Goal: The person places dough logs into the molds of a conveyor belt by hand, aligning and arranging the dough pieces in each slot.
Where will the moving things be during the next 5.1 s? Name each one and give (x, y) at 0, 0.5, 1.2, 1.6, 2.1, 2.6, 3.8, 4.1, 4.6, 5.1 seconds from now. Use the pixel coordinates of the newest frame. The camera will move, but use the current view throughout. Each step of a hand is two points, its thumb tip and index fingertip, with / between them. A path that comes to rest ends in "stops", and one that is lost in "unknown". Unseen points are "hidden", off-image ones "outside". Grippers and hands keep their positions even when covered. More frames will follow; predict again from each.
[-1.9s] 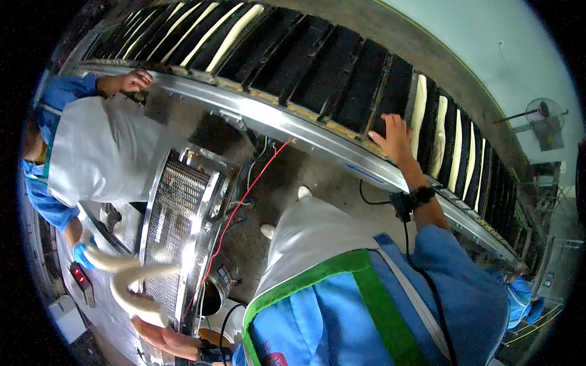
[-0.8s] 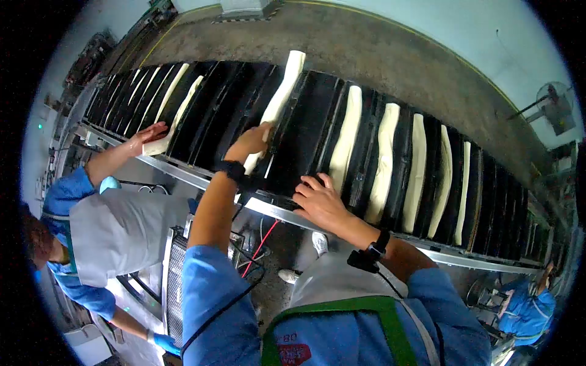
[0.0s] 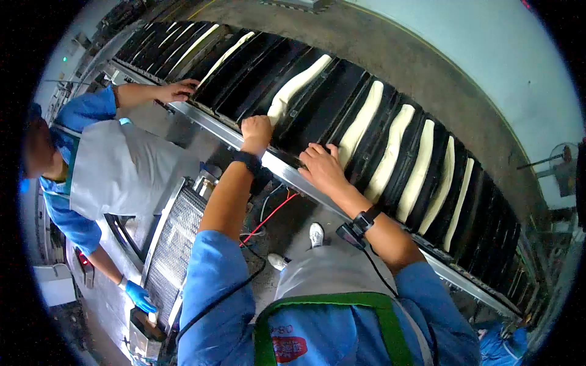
pale dough log: (293, 87) (303, 96) stops
pale dough log: hidden hidden hidden hidden (157, 315) (157, 314) (339, 120) stops
left hand: (265, 124)/(263, 124) (208, 239)/(204, 233) (180, 308)/(180, 304) (172, 316)/(170, 312) (160, 316)/(164, 315) (153, 312)/(154, 316) (258, 139)/(250, 121) (236, 196)/(236, 179) (208, 283)/(209, 271) (208, 286)/(210, 274)
right hand: (303, 169)/(305, 160) (308, 161)/(308, 154) (317, 173)/(324, 171) (319, 174)/(330, 174) (323, 174)/(334, 176) (316, 177)/(324, 177) (305, 180)/(306, 171) (304, 173)/(305, 165) (303, 172)/(302, 165) (411, 240)/(426, 224)

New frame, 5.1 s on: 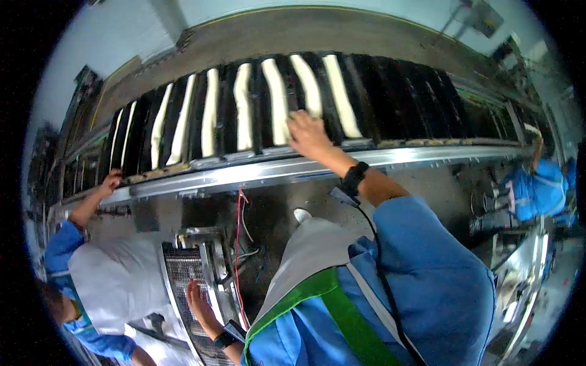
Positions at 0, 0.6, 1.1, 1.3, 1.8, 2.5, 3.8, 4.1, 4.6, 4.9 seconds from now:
pale dough log: hidden hidden hidden hidden outside outside (292, 72) (298, 66) stops
left hand: (193, 291)/(191, 282) (221, 266)/(219, 257) (268, 319)/(260, 315) (271, 332)/(262, 337) outside outside (283, 124)/(275, 113) (307, 196)/(295, 187) (341, 293)/(326, 291) (334, 327)/(326, 323)
right hand: (292, 141)/(290, 120) (415, 142)/(422, 137) (402, 131)/(404, 125) (402, 122)/(404, 117) (391, 129)/(394, 112) (385, 125)/(388, 101) (378, 118)/(372, 104) (376, 123)/(372, 114) (370, 105)/(366, 96) (370, 108)/(364, 97)

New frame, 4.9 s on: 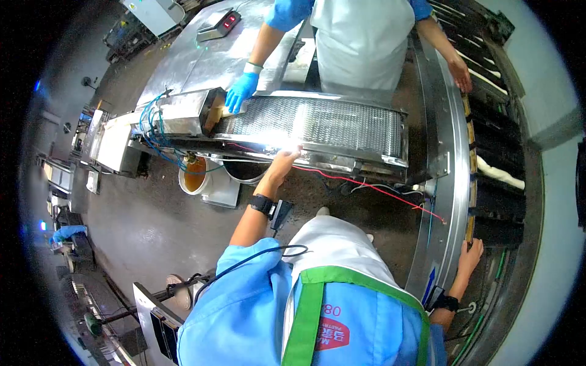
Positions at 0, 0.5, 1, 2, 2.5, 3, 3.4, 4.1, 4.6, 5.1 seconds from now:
pale dough log: hidden hidden hidden (225, 110) (242, 112) (248, 87) (524, 150) (516, 222) stops
left hand: (301, 154)/(304, 150) (274, 140)/(279, 138) (267, 134)/(271, 131) (242, 117)/(238, 118) (239, 105)/(236, 111) (222, 100)/(222, 87) (524, 152)/(524, 150) (467, 203)/(476, 197) (344, 165)/(347, 157) (307, 160)/(311, 152)
right hand: (466, 243)/(475, 240) (467, 247)/(477, 248) (465, 253)/(476, 256) (467, 255)/(479, 261) (462, 250)/(473, 257) (463, 257)/(474, 257) (469, 269)/(480, 268) (482, 265)/(491, 261) (484, 262)/(492, 262) (482, 265)/(489, 266)

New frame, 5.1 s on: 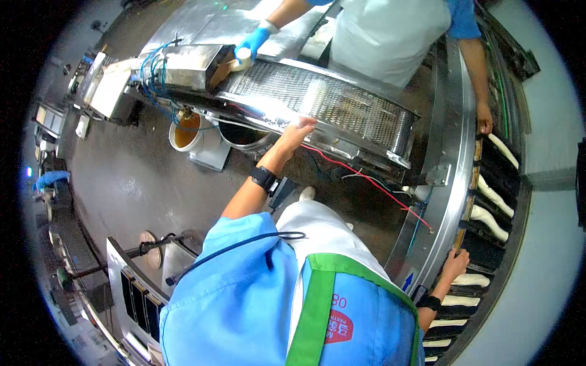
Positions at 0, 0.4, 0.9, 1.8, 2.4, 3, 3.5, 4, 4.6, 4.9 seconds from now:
pale dough log: hidden hidden hidden hidden (240, 69) (264, 77) (501, 128) (505, 228) (506, 232) (501, 247)
left hand: (313, 128)/(316, 121) (302, 128)/(307, 123) (288, 124)/(292, 120) (291, 113)/(292, 109) (258, 83)/(251, 86) (242, 71)/(242, 65) (463, 100)/(464, 91) (480, 207)/(482, 208) (481, 202)/(490, 202) (485, 204)/(487, 200)
right hand: (454, 250)/(460, 252) (453, 249)/(460, 250) (453, 249)/(461, 249) (452, 255)/(458, 256) (456, 245)/(462, 245) (465, 226)/(469, 226) (466, 221)/(471, 221) (461, 291)/(470, 287) (431, 343)/(437, 343) (429, 348)/(437, 347)

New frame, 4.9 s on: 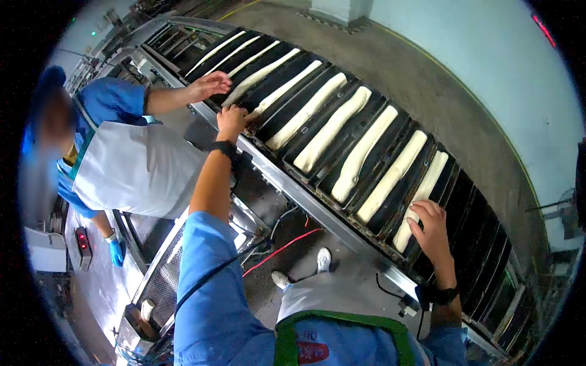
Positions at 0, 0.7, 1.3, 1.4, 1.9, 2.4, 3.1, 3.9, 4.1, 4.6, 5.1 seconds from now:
pale dough log: (146, 311) (146, 311) (146, 311) (178, 334) (204, 336) (291, 357) (460, 334) (491, 253) (489, 251) (484, 272) (484, 272)
left hand: (245, 116)/(245, 112) (233, 240)/(232, 227) (191, 361)/(172, 354) (191, 365)/(173, 358) outside outside outside/(459, 361) (460, 282)/(464, 272) (458, 279)/(452, 273) (431, 348)/(437, 341) outside
right hand: (411, 222)/(414, 209) (422, 278)/(426, 265) (328, 365)/(326, 355) outside/(317, 365) (379, 350)/(382, 341) (455, 333)/(459, 326) (490, 303)/(505, 285) (508, 258)/(508, 249) (500, 280)/(501, 272) (456, 317)/(460, 310) (434, 339)/(443, 327)

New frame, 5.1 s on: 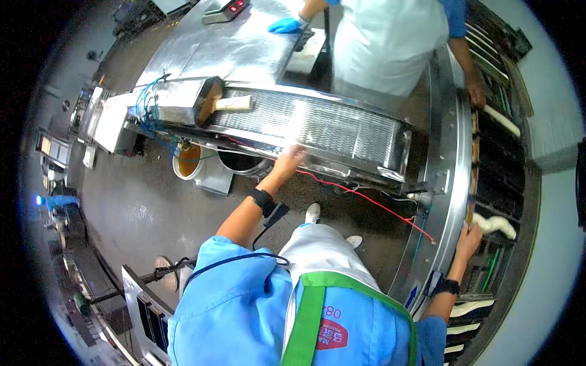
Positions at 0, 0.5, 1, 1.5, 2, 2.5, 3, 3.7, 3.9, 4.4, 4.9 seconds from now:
pale dough log: (233, 103) (255, 103) (357, 65) (525, 205) (524, 214) (519, 212) (507, 209) stops
pale dough log: hidden hidden hidden hidden hidden hidden hidden hidden hidden (227, 109) (224, 95)
left hand: (303, 156)/(303, 149) (263, 101)/(246, 104) (335, 64)/(341, 66) (499, 188)/(507, 177) (493, 201)/(503, 201) (488, 194)/(498, 192) (480, 193)/(488, 196) (276, 146)/(274, 136) (235, 125)/(229, 124) (230, 106)/(227, 116) (216, 112)/(218, 94)
right hand: (466, 224)/(473, 224) (471, 243)/(475, 247) (477, 236)/(480, 237) (480, 238)/(484, 239) (479, 236)/(483, 236) (480, 237)/(483, 238) (478, 237)/(482, 237) (480, 239)/(484, 241) (480, 239)/(484, 242) (482, 249)/(484, 256) (475, 255)/(479, 257)

